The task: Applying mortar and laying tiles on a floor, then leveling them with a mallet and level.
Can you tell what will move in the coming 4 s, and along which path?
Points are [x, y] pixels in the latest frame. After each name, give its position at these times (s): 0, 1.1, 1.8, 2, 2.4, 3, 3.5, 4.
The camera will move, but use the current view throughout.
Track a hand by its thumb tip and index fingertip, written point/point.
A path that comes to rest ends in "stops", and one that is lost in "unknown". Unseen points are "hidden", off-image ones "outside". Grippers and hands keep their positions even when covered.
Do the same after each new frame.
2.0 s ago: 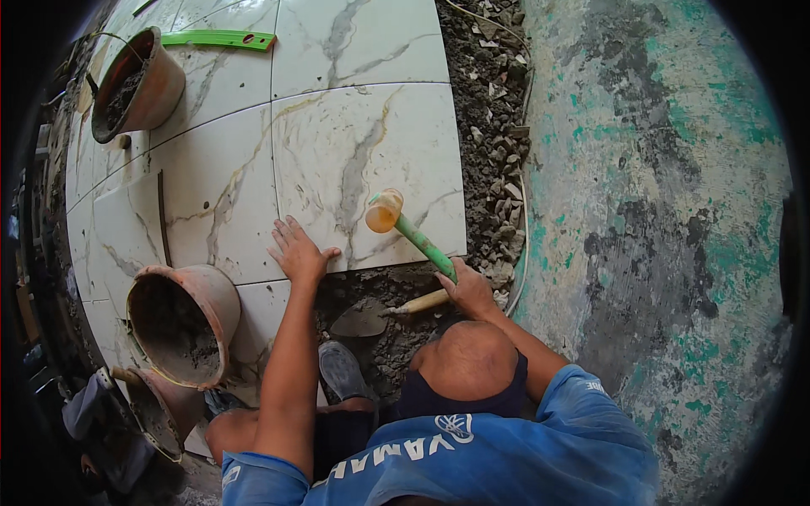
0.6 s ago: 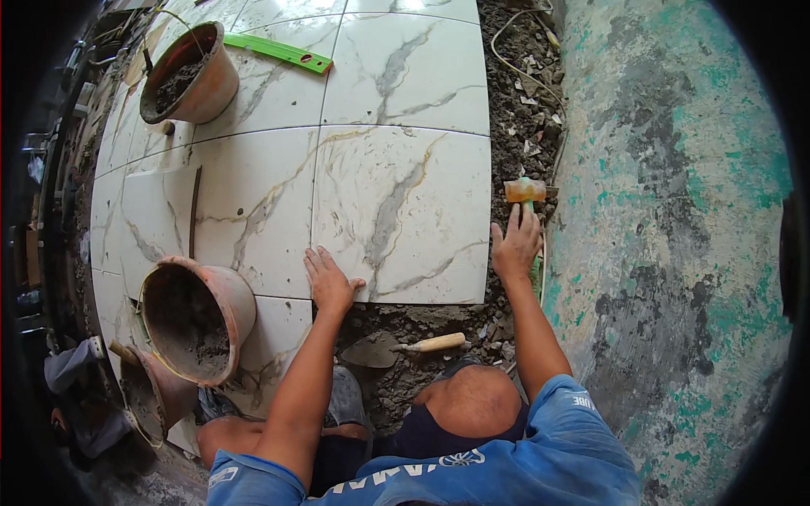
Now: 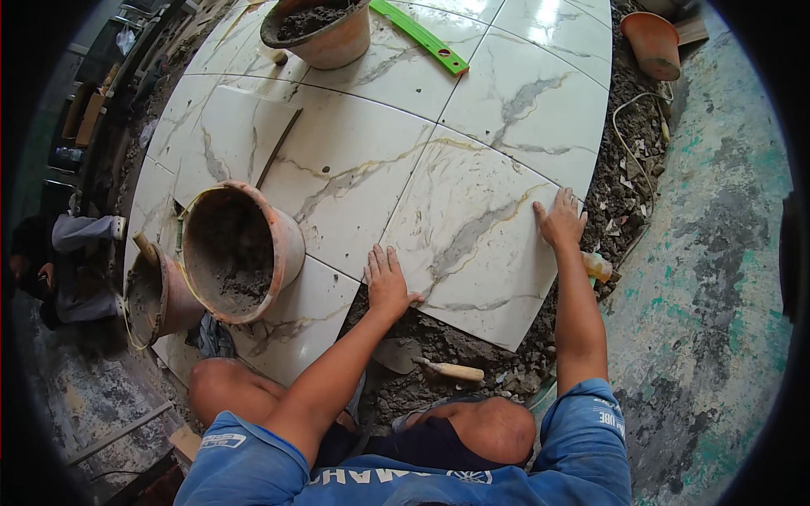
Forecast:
rubber mallet with green handle: [595, 269] [476, 177] [559, 220] [601, 267] stops
left hand: [422, 298]/[387, 248] [427, 295]/[392, 244] [422, 289]/[388, 242] [439, 241]/[428, 180] [453, 191]/[441, 123] [442, 196]/[433, 129] [403, 278]/[387, 225] [396, 313]/[366, 279]
right hand: [537, 204]/[565, 187] [482, 218]/[494, 221] [547, 266]/[556, 268] [580, 298]/[592, 302] [541, 209]/[569, 197] unknown

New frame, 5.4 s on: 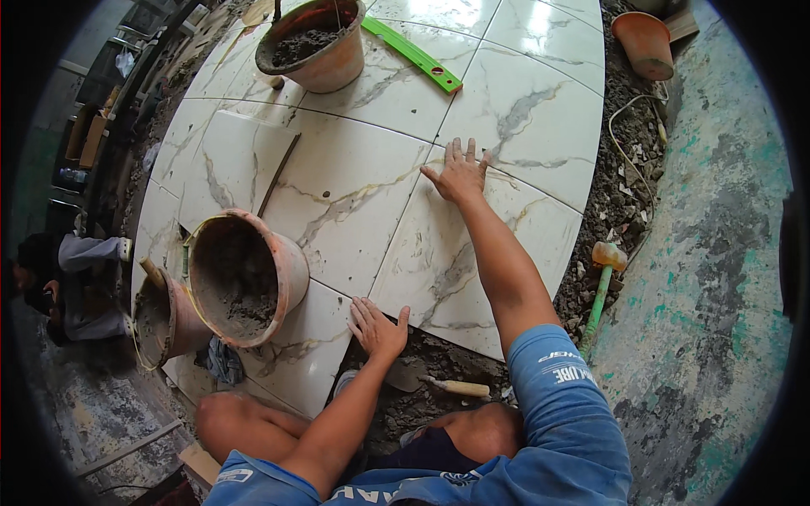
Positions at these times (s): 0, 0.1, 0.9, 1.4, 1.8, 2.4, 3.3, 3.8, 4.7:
dirty white cloth: hidden hidden hidden hidden [245, 330] [166, 377] [503, 233] [454, 153] [392, 241]
left hand: [406, 310]/[360, 300] [406, 310]/[361, 301] [434, 289]/[386, 264] [298, 317]/[315, 296] [249, 336]/[236, 326] [158, 404]/[140, 380] [372, 221]/[356, 209] [360, 235]/[346, 222] [340, 202]/[339, 192]
right hand: [424, 168]/[454, 142] [415, 174]/[440, 146] [544, 341]/[562, 335] [519, 300]/[528, 280] [469, 280]/[472, 256] [288, 251]/[294, 258] [489, 224]/[543, 222] [434, 155]/[454, 124] [365, 264]/[365, 233]

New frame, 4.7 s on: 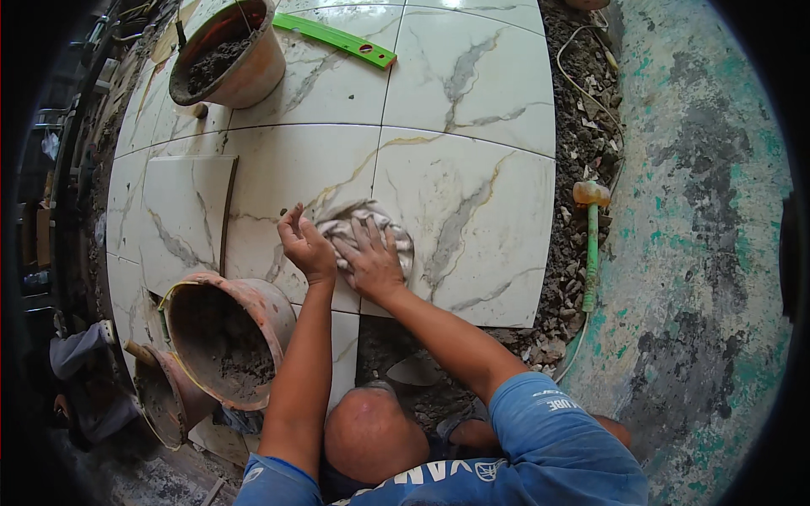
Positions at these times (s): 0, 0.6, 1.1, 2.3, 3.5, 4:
dirty white cloth: [367, 240] [508, 132] [557, 161] [382, 348] [555, 174] [517, 161]
left hand: [300, 217]/[296, 207] [387, 219]/[375, 188] [390, 228]/[380, 188] [361, 206]/[379, 182] [371, 236]/[365, 219] [370, 237]/[363, 220]
right hand: [346, 272]/[336, 241] [497, 154]/[501, 130] [553, 182]/[560, 160] [372, 356]/[352, 347] [572, 153]/[572, 142] [516, 164]/[505, 157]

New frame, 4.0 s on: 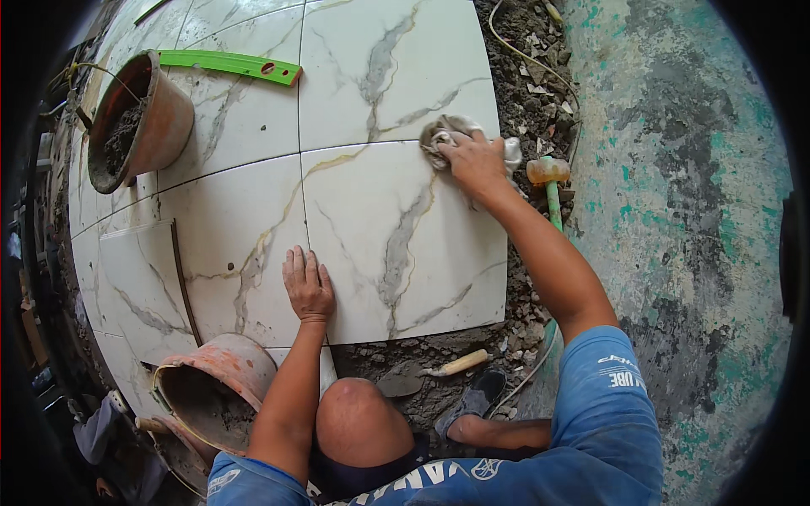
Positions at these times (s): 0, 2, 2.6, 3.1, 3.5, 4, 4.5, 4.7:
dirty white cloth: [461, 144] [415, 62] stops
left hand: [320, 267]/[309, 252] [331, 269]/[315, 252] [319, 250]/[318, 207] [319, 290]/[321, 230] [333, 380]/[330, 361] [331, 505]/[316, 482] outside outside
right hand: [456, 157]/[443, 150] [441, 212]/[474, 182] [442, 216]/[471, 176] unknown

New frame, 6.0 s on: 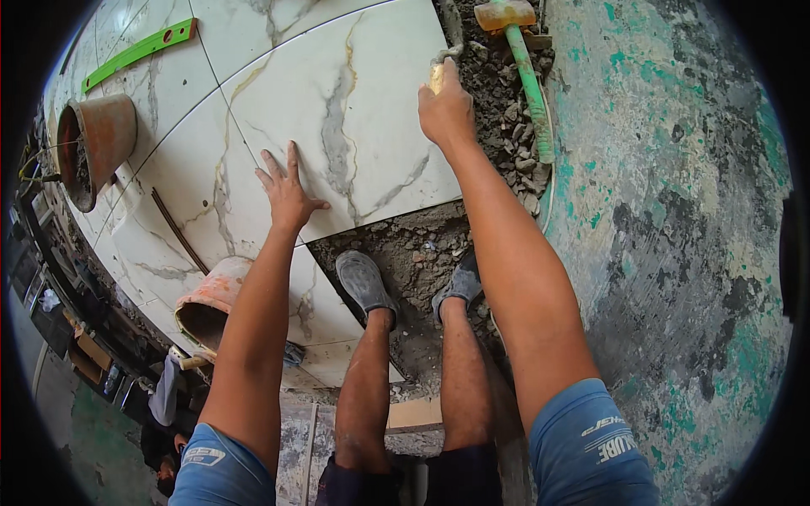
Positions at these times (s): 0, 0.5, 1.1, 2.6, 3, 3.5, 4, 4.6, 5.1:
trowel with wooden handle: [452, 40] [469, 59] [487, 150] [493, 161] [505, 153] [517, 285] [509, 303] [440, 279] [359, 250]
left hand: [324, 203]/[292, 141] [325, 206]/[284, 146] [321, 205]/[272, 156] [319, 202]/[270, 157] [322, 202]/[270, 158] [311, 203]/[267, 172] [310, 209]/[272, 184] [298, 227]/[279, 190] [323, 289]/[302, 267]
right hand: [423, 89]/[450, 63] [437, 109]/[463, 82] [452, 198]/[477, 168] [468, 205]/[484, 182] [478, 193]/[496, 172] [483, 319]/[500, 307] [488, 316]/[498, 308] [439, 312]/[452, 298] [394, 261]/[399, 248]

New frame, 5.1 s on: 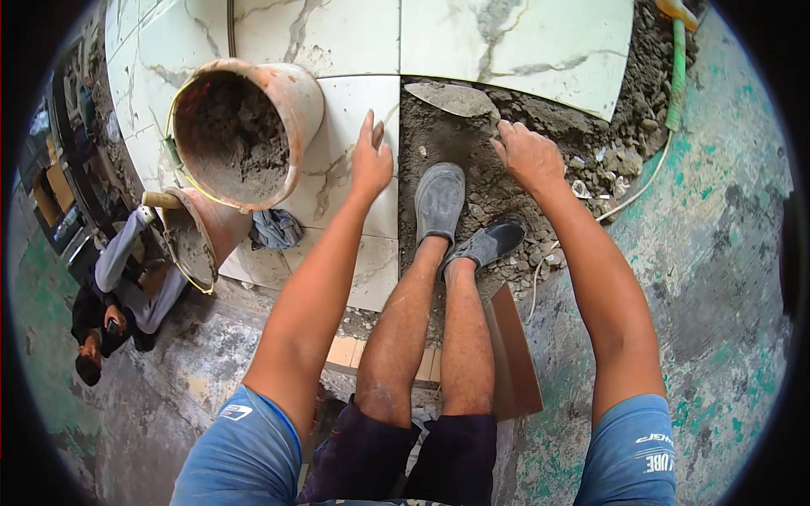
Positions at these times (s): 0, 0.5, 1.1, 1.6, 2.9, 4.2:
trowel with wooden handle: [471, 106] [477, 116] [541, 120] [569, 133] [574, 139] [457, 143]
left hand: [382, 147]/[368, 112] [378, 148]/[375, 115] [400, 83]/[400, 47] [396, 90]/[403, 53] [388, 90]/[401, 50] [378, 74]/[414, 38]
right hand: [497, 143]/[507, 133] [500, 153]/[510, 142] [559, 159]/[569, 147] [586, 165]/[594, 156] [536, 147]/[556, 156] [465, 193]/[480, 177]

